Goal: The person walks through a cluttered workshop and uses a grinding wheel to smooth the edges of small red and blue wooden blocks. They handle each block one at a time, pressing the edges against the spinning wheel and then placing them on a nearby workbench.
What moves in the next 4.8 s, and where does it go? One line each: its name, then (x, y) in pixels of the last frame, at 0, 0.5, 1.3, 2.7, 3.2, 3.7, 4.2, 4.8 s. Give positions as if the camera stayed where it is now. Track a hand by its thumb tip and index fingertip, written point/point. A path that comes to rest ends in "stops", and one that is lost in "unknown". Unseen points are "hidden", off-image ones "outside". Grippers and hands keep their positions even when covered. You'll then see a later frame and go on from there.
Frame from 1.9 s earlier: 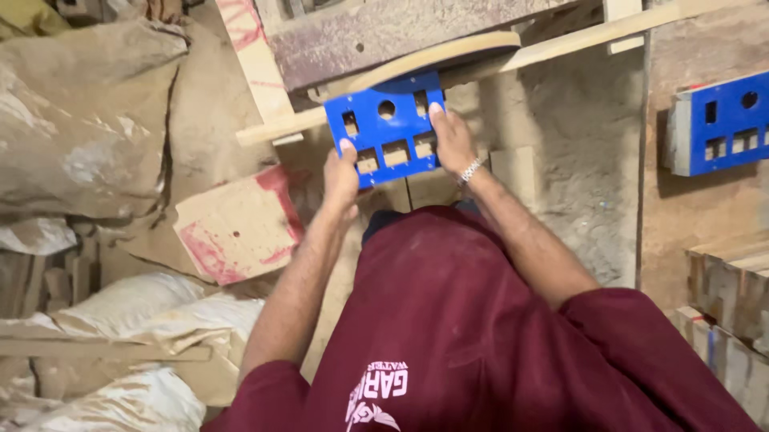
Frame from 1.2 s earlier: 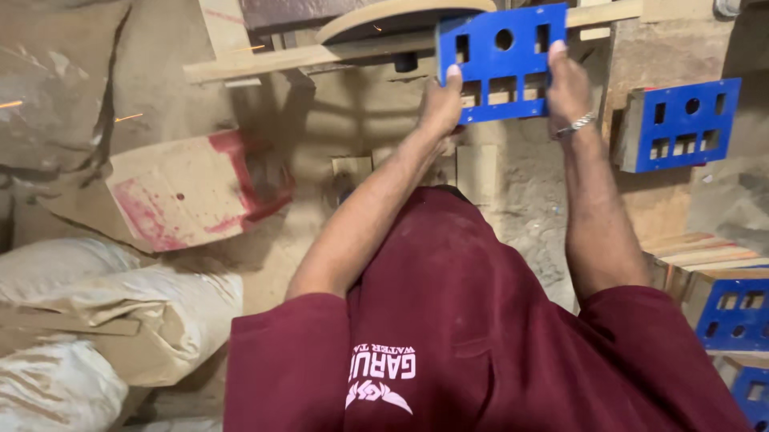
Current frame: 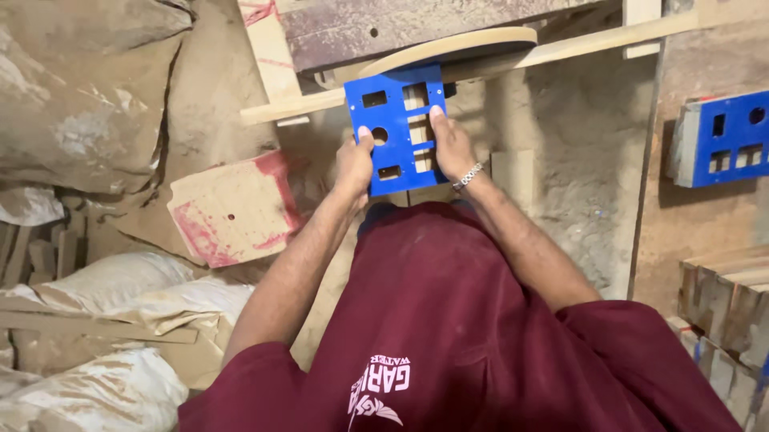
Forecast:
blue-faced wooden block with cutouts: (398, 130) (469, 112) (529, 170) (531, 109) (728, 138) (723, 127) (757, 129) (757, 129)
left hand: (366, 126)/(379, 134) (436, 110)/(442, 119) (479, 196)/(476, 164) (508, 125)/(512, 122) (743, 123)/(745, 91) (757, 110)/(736, 89) outside (650, 288)/(690, 244)
right hand: (440, 105)/(424, 127) (516, 90)/(495, 107) (566, 188)/(567, 152) (580, 110)/(567, 110) (713, 154)/(703, 160) (718, 145)/(721, 137) outside outside

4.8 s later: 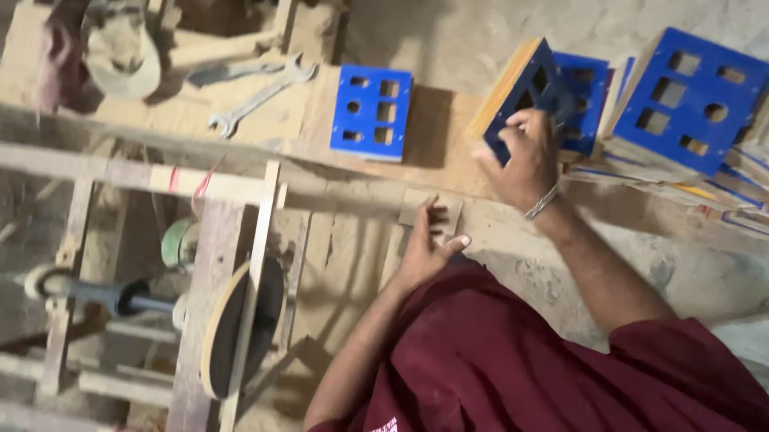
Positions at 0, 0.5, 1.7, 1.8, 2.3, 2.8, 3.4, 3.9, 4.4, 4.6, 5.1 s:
blue-faced wooden block with cutouts: (519, 102) (364, 302) (282, 356) (285, 340) (294, 242) (315, 325) (289, 363) (301, 268) (348, 298) (330, 347) (288, 373)
left hand: (464, 236)/(434, 194) (371, 346)/(349, 324) (270, 401)/(284, 386) (274, 382)/(288, 368) (288, 285)/(299, 282) (314, 380)/(304, 370) (273, 410)/(288, 394) (288, 318)/(302, 313) (343, 337)/(312, 335) (314, 381)/(318, 364) (269, 416)/(282, 397)
right hand: (474, 157)/(499, 142) (363, 304)/(364, 269) (275, 322)/(291, 326) (277, 304)/(294, 309) (284, 215)/(304, 219) (316, 300)/(306, 287) (276, 328)/(297, 326) (287, 240)/(310, 244) (328, 305)/(314, 285) (288, 350)/(272, 319) (269, 353)/(284, 350)

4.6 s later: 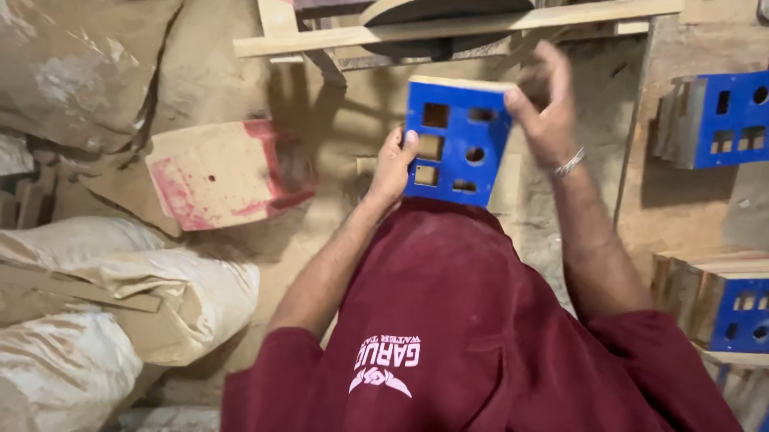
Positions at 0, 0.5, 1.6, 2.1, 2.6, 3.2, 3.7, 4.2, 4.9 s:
blue-faced wooden block with cutouts: (457, 140) (384, 90) (481, 80) (576, 96) (480, 138) (433, 94) (372, 79) (418, 78) (518, 67)
left hand: (417, 132)/(426, 130) (345, 83)/(362, 92) (445, 75)/(449, 87) (518, 102)/(512, 83) (451, 175)/(430, 114) (391, 116)/(394, 117) (328, 89)/(348, 99) (373, 86)/(386, 99) (472, 71)/(472, 90)
right hand: (499, 100)/(518, 66) (420, 64)/(409, 79) (526, 55)/(504, 76) (619, 97)/(600, 82) (531, 159)/(531, 129) (485, 90)/(462, 93) (420, 63)/(416, 93) (470, 60)/(453, 82) (575, 44)/(553, 68)

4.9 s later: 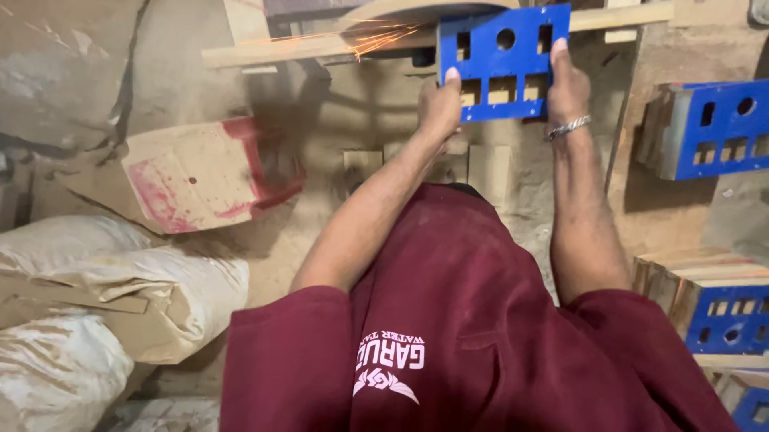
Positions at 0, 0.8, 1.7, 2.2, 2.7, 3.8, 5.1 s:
blue-faced wooden block with cutouts: (503, 64) (437, 106) (489, 69) (493, 157) (405, 99) (485, 85) (399, 86)
left hand: (456, 68)/(456, 86) (384, 126)/(388, 130) (446, 81)/(449, 94) (458, 171)/(461, 127) (365, 95)/(382, 102) (448, 75)/(452, 88) (374, 87)/(383, 90)
right hand: (563, 40)/(541, 64) (495, 107)/(481, 96) (549, 48)/(529, 74) (501, 170)/(543, 134) (446, 84)/(423, 101) (534, 61)/(510, 81) (439, 73)/(435, 105)

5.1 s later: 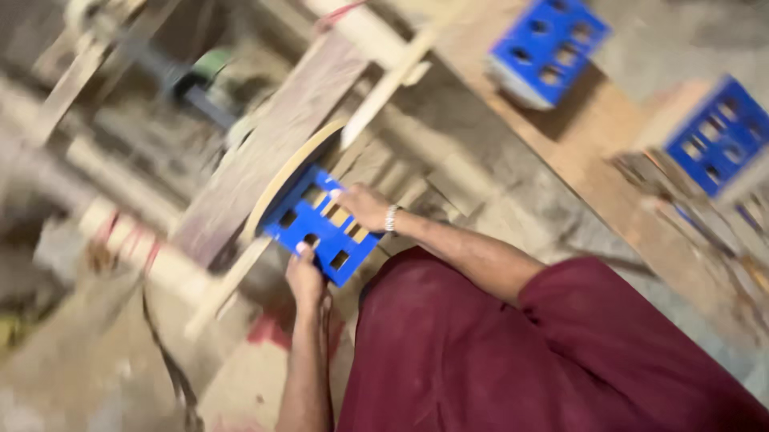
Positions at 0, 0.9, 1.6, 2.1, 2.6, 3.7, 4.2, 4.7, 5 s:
blue-faced wooden block with cutouts: (322, 224) (511, 84) (554, 52) stops
blue-faced wooden block with cutouts: (717, 136) (717, 136) (705, 137) (618, 136) (430, 248) (310, 244) (366, 175) (437, 141) (400, 202)
left hand: (305, 244)/(314, 238) (492, 82)/(484, 70) (565, 95)/(560, 63) (547, 229)/(540, 173) (404, 298)/(392, 272) (283, 276)/(300, 270) (338, 212)/(347, 215) (406, 201)/(385, 188) (384, 263)/(361, 248)
right hand: (336, 196)/(355, 212) (534, 95)/(527, 97) (672, 166)/(696, 141) (587, 178)/(610, 177) (462, 220)/(456, 203) (327, 202)/(335, 219) (382, 136)/(387, 155) (466, 116)/(450, 101) (436, 183)/(418, 161)

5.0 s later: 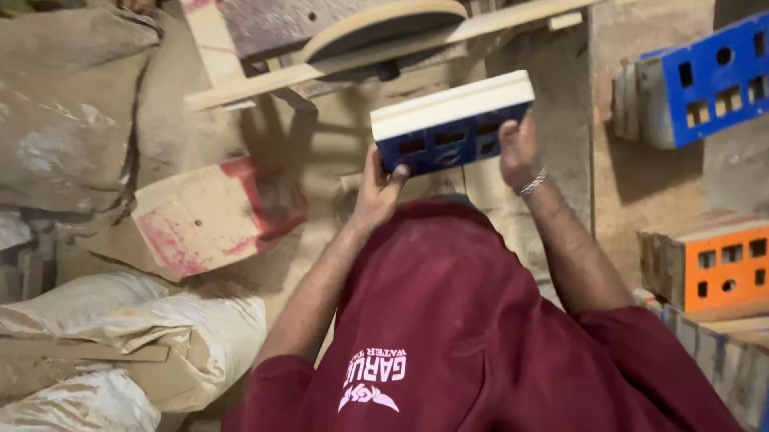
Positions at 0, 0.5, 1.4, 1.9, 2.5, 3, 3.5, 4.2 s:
blue-faced wooden block with cutouts: (453, 126) (344, 100) (491, 94) (400, 142) (344, 113) (393, 103) (444, 88) (485, 136)
left hand: (403, 164)/(393, 136) (303, 111)/(324, 124) (447, 109)/(430, 99) (368, 137)/(375, 134) (311, 109)/(326, 114) (362, 101)/(371, 107) (409, 82)/(414, 92) (434, 169)/(423, 131)
right hand: (510, 120)/(506, 92) (390, 74)/(386, 100) (528, 69)/(537, 66) (428, 119)/(427, 100) (376, 85)/(370, 110) (428, 71)/(415, 92) (479, 56)/(465, 75) (522, 147)/(523, 114)

